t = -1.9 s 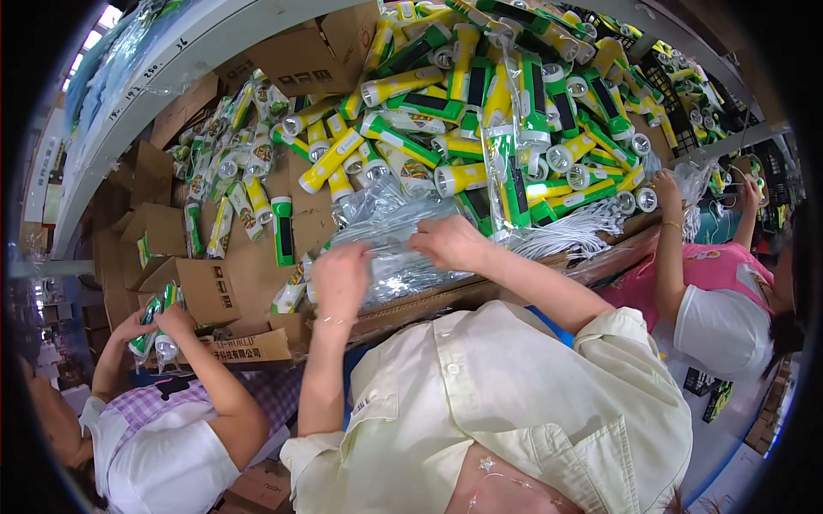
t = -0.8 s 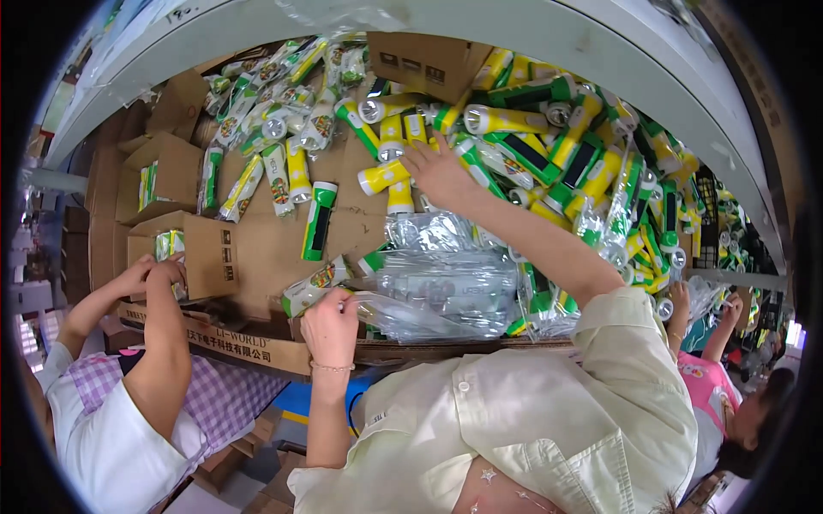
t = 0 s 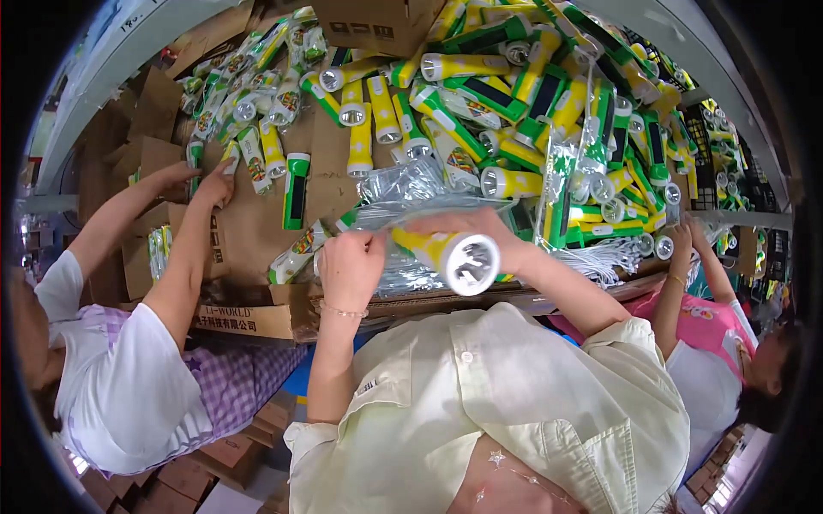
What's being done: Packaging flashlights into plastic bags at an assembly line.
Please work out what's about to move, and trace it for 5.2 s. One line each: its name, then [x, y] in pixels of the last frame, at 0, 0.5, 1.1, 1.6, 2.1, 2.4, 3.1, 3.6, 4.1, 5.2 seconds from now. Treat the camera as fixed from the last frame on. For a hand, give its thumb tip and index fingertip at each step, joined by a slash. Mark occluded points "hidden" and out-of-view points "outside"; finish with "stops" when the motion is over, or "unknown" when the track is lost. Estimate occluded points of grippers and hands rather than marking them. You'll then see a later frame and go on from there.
yellow and green flashlight: [444, 251] [446, 241] [439, 256] [441, 257] [432, 252] [428, 260] [411, 260] [202, 172] stops
clear plastic bag: [424, 212] [422, 239] [436, 252] [440, 253] [432, 248] [423, 258] [399, 259] [202, 172] stops
white charging cable: hidden hidden [555, 260] [590, 203] [435, 238] hidden hidden hidden hidden hidden
left hand: [384, 235]/[374, 248] [387, 244]/[380, 242] [377, 239]/[369, 241] [392, 227]/[374, 240] [393, 233]/[374, 236] [388, 252]/[390, 241] [355, 245]/[354, 242] [167, 200]/[167, 201] [430, 236]/[426, 226] [413, 252]/[402, 250]
right hand: [438, 265]/[418, 232] [446, 251]/[439, 231] [570, 260]/[571, 255] [571, 228]/[578, 218] [474, 247]/[471, 244] [439, 253]/[422, 245] [404, 239]/[407, 232] [423, 229]/[428, 217] [435, 233]/[437, 225] [459, 258]/[442, 253]

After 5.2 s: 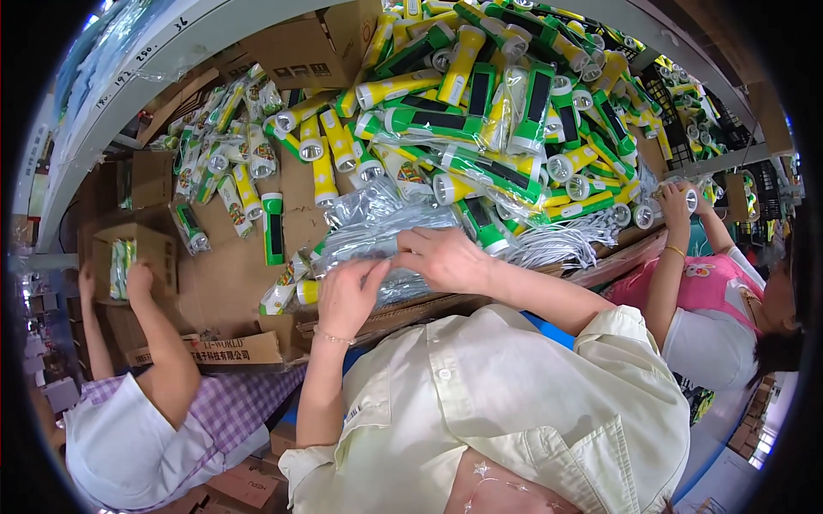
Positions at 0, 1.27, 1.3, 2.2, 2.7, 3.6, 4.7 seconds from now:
yellow and green flashlight: [399, 86] [384, 105] [390, 130] [375, 243] [400, 275] [411, 269] [398, 276]
clear plastic bag: [392, 251] [389, 238] [388, 235] [373, 258] [402, 270] [411, 265] [398, 273]
white charging cable: hidden hidden hidden hidden [488, 250] [330, 191] [391, 260]
left hand: [377, 266]/[368, 266] [341, 259]/[334, 274] [342, 256]/[335, 270] [336, 271]/[343, 268] [342, 262]/[347, 274] [354, 248]/[350, 257] [366, 268]/[365, 267]
right hand: [423, 264]/[406, 261] [380, 140]/[379, 105] [383, 165]/[377, 128] [395, 252]/[374, 231] [490, 245]/[487, 237] [445, 222]/[442, 208] [411, 265]/[410, 262]

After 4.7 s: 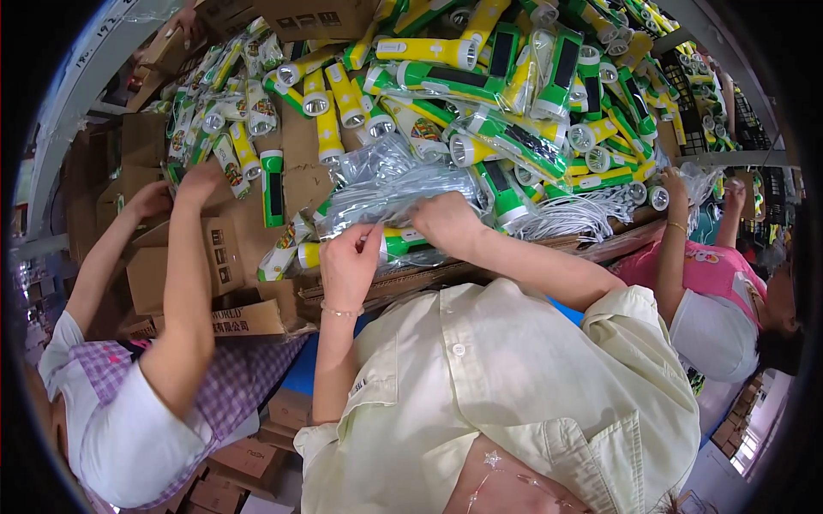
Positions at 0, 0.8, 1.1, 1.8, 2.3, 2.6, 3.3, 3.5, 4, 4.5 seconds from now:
yellow and green flashlight: [409, 239] [377, 230] [316, 185] [229, 120] [229, 120] hidden hidden hidden hidden hidden
clear plastic bag: [409, 235] [370, 231] [316, 185] [229, 120] [229, 120] hidden hidden hidden hidden hidden
bagged green flashlight: [559, 73] [559, 73] [559, 73] [566, 68] [537, 81] [498, 110] [179, 148] [192, 146] stops
bagged green flashlight: [451, 81] [451, 81] [451, 81] [451, 81] [410, 132] [487, 194] [191, 192] [177, 202] [177, 202] hidden
bagged green flashlight: [517, 145] [517, 145] [517, 145] [517, 145] [517, 145] [488, 176] [191, 189] [168, 165] [168, 165] hidden
yellow and green flashlight: [273, 189] [273, 189] [273, 189] [273, 189] [273, 189] [273, 189] [273, 189] [273, 189] [294, 188] [304, 153]
left hand: [375, 230]/[374, 228] [348, 232]/[348, 232] [223, 186]/[224, 189] [359, 102]/[373, 116] [404, 108]/[421, 115] [484, 177]/[490, 166] [173, 174]/[184, 162] [173, 172]/[168, 192] [276, 167]/[266, 169] [335, 183]/[329, 183]
right hand: [422, 227]/[421, 224] [370, 227]/[373, 218] [392, 176]/[397, 166] [536, 87]/[580, 85] [529, 123]/[547, 100] [505, 155]/[519, 132] [202, 179]/[194, 149] [300, 134]/[274, 133] [362, 127]/[331, 129] [240, 116]/[256, 104]

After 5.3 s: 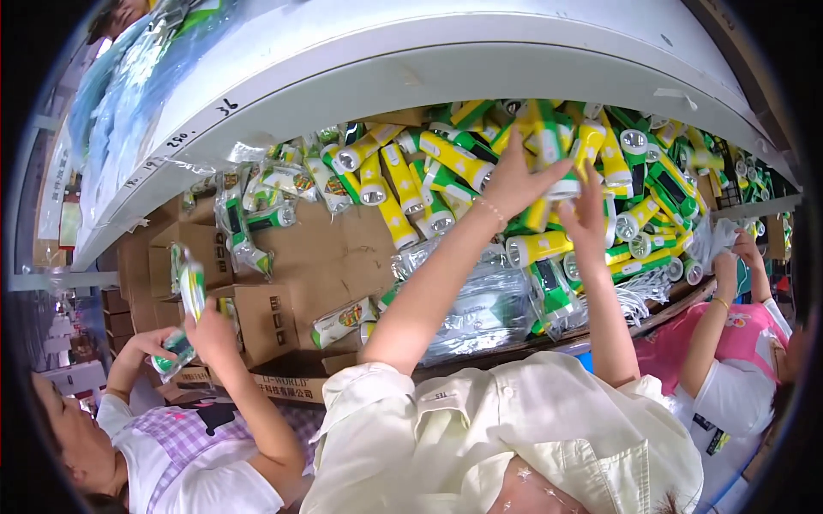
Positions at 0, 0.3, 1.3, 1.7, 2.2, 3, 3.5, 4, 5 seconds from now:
yellow and green flashlight: hidden [530, 201] [530, 201] [530, 201] [530, 201] [530, 201] [530, 201] [523, 194] [463, 303]
clear plastic bag: hidden hidden hidden [449, 298] [457, 312] [462, 316] [462, 306] [463, 294] [467, 315]
left hand: [551, 160]/[518, 138] [377, 160]/[335, 154] [398, 216]/[370, 201] [435, 298]/[433, 285] [451, 308]/[444, 295] [463, 329]/[458, 325] [428, 310]/[420, 304] [406, 307]/[398, 314] [420, 318]/[416, 310]
right hand: [558, 206]/[586, 164] [571, 203]/[599, 167] [479, 282]/[480, 267] [457, 295]/[456, 283] [461, 301]/[459, 295] [486, 326]/[483, 326] [514, 314]/[503, 311] [536, 195]/[513, 170] [480, 306]/[467, 284]

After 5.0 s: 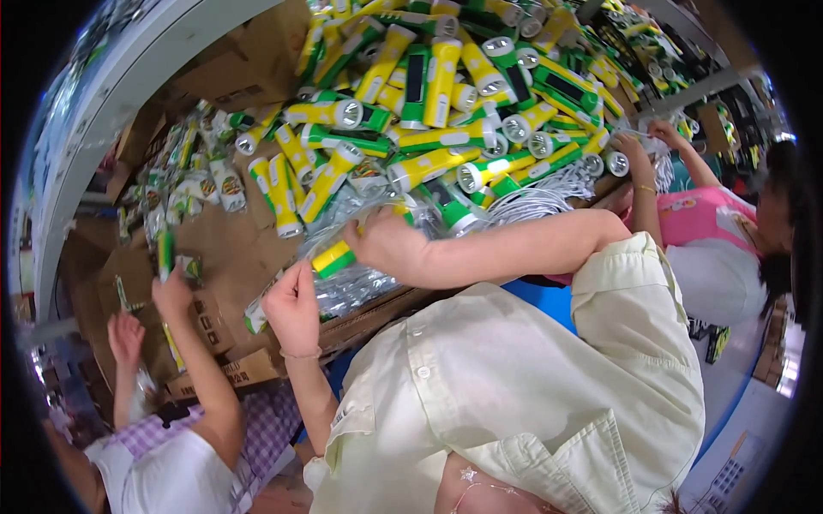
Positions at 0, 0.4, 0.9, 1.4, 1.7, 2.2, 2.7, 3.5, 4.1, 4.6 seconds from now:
yellow and green flashlight: [354, 244] [372, 258] [372, 261] [361, 263] [365, 262] [357, 270] [211, 251] [183, 243] stops
clear plastic bag: [354, 251] [373, 254] [372, 258] [361, 258] [365, 258] [352, 269] [205, 252] [183, 243] stops
white charging cable: hidden [484, 213] [491, 160] [352, 247] [354, 251] hidden hidden hidden hidden hidden
left hand: [308, 267]/[306, 261] [311, 269]/[309, 274] [320, 257]/[314, 260] [326, 255]/[322, 257] [341, 268]/[341, 258] [333, 270]/[332, 267] [161, 277]/[164, 280] [339, 250]/[334, 233] [347, 254]/[342, 249] [348, 259]/[342, 255]
right hand: [376, 246]/[355, 226] [481, 202]/[483, 201] [499, 147]/[494, 142] [388, 250]/[384, 247] [402, 250]/[397, 244] [340, 266]/[338, 257] [369, 205]/[374, 198] [357, 244]/[353, 233] [360, 254]/[356, 244] [358, 250]/[355, 246]

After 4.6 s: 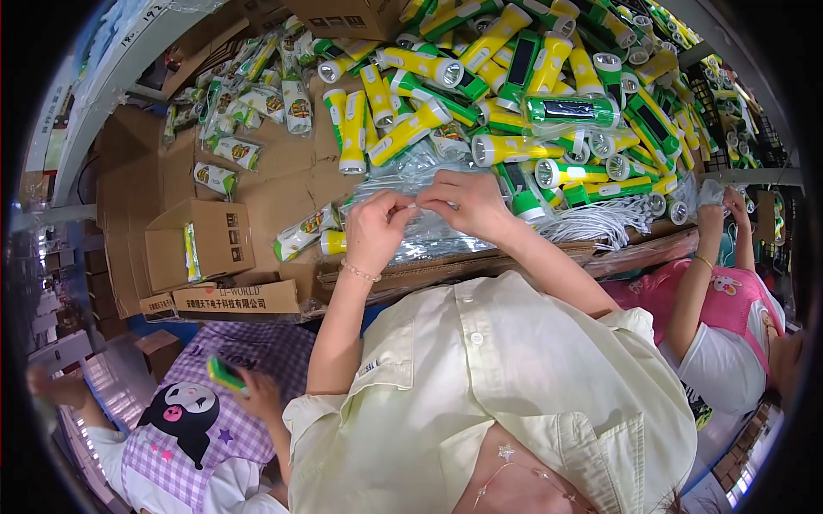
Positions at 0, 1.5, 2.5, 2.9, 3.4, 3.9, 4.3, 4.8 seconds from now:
yellow and green flashlight: [408, 132] [408, 132] [423, 178] [402, 210] [429, 234] stops
clear plastic bag: [422, 216] [397, 189] [409, 213] [406, 213] [431, 229] stops
white charging cable: hidden hidden hidden hidden [555, 220] [576, 213] [462, 102] [428, 211]
left hand: [413, 211]/[407, 206] [368, 206]/[361, 202] [372, 202]/[366, 204] [369, 216]/[371, 205] [376, 216]/[376, 215] [381, 210]/[379, 208] [385, 208]/[382, 206] [387, 208]/[387, 208]
right hand: [427, 206]/[426, 201] [454, 197]/[437, 192] [413, 189]/[399, 154] [436, 212]/[418, 194] [548, 204]/[550, 200] [588, 215]/[586, 212] [548, 148]/[544, 141] [472, 222]/[467, 216]

